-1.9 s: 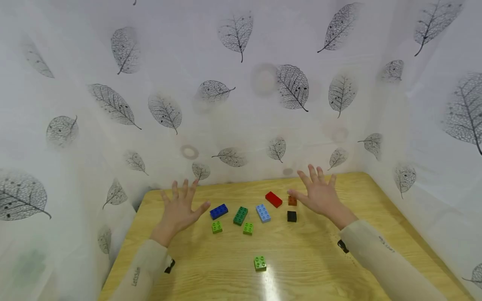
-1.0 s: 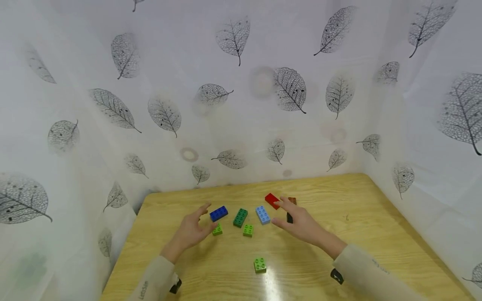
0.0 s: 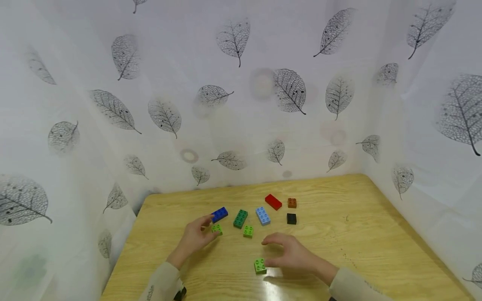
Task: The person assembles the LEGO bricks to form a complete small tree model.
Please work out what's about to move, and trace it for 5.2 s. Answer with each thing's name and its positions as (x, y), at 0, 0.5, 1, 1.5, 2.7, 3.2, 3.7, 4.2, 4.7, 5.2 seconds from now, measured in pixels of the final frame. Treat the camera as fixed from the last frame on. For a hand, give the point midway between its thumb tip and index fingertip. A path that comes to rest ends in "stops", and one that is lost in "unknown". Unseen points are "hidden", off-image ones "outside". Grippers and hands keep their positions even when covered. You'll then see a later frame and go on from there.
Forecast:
lime green square brick: (217, 229) (217, 229) (217, 230) (218, 231) (244, 241) (252, 250) (257, 256) (258, 257) stops
left hand: (216, 225) (216, 229) (216, 231) (217, 232) (244, 244) (252, 253) (258, 259) (260, 261) stops
right hand: (262, 253) (261, 265) (260, 267) (260, 264) stops

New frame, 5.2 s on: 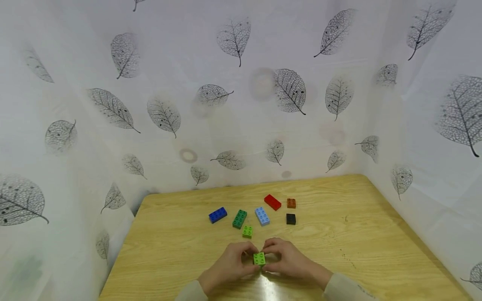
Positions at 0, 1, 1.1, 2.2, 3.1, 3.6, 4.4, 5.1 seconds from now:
lime green square brick: (247, 232) (247, 232) (247, 232) (247, 231) (247, 232) (247, 233) (253, 237) (258, 249)
left hand: (260, 262) (260, 263) (260, 263) (244, 233) (246, 233) (246, 233) (251, 239) (256, 251)

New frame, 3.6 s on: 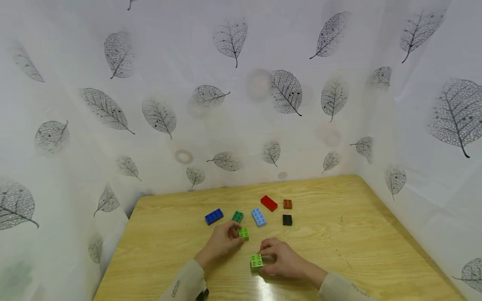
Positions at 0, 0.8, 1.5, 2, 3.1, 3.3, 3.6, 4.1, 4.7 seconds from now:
lime green square brick: (244, 234) (250, 239) (255, 250) (255, 255) stops
left hand: (242, 235) (248, 241) (253, 253) (255, 258) (258, 259) stops

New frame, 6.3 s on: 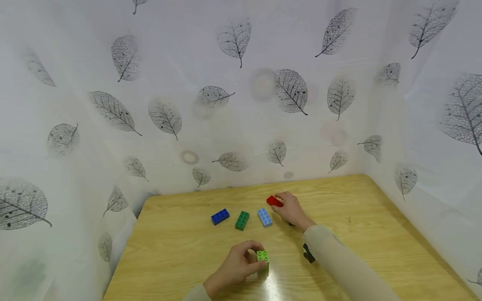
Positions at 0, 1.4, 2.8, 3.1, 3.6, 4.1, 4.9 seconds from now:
red rectangular brick: (275, 201) (275, 204) (263, 233) (260, 240) (258, 249) (255, 253) (256, 255)
right hand: (274, 201) (274, 205) (262, 231) (259, 239) (256, 249) (255, 254) (257, 256)

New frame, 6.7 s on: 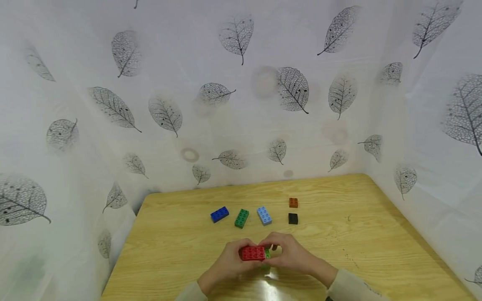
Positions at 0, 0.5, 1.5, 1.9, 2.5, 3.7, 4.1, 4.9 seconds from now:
right hand: (259, 255) (261, 256) (261, 256) (262, 256) (262, 256) (261, 256) (260, 252) (264, 215)

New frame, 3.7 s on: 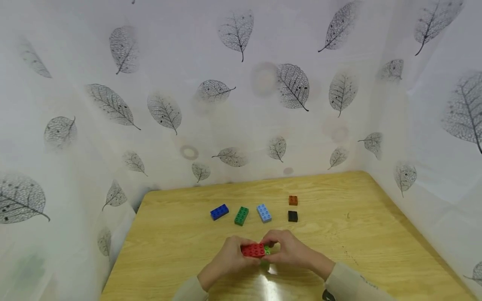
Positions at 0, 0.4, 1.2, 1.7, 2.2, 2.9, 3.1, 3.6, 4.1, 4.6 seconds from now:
light blue rectangular brick: (264, 212) (264, 212) (264, 212) (264, 212) (264, 211) (264, 210) (264, 211) (270, 220) (274, 232) (275, 240)
right hand: (261, 253) (260, 250) (264, 213) (264, 211) (263, 213) (264, 212) (265, 212) (270, 222) (274, 234) (275, 243)

